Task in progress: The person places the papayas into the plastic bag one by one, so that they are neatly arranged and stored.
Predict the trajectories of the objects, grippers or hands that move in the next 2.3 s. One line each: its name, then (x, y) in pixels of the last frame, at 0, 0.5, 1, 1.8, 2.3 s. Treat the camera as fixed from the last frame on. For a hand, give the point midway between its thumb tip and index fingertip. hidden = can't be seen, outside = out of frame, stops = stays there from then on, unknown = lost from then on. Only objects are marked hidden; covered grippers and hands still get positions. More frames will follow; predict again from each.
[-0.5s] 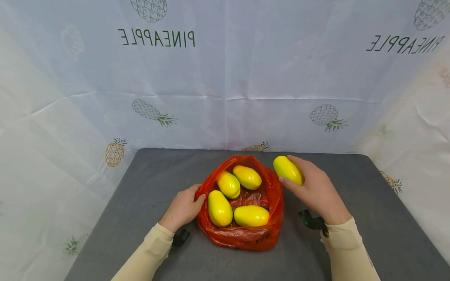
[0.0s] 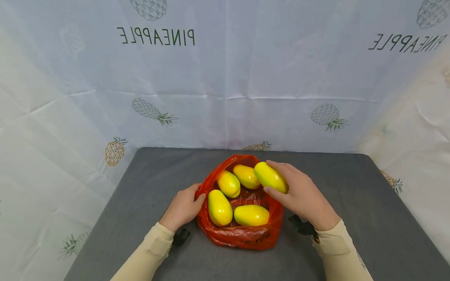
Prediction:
yellow-green papaya: (271, 178) (258, 187) (255, 192) (256, 196) (256, 196)
right hand: (267, 177) (254, 187) (252, 193) stops

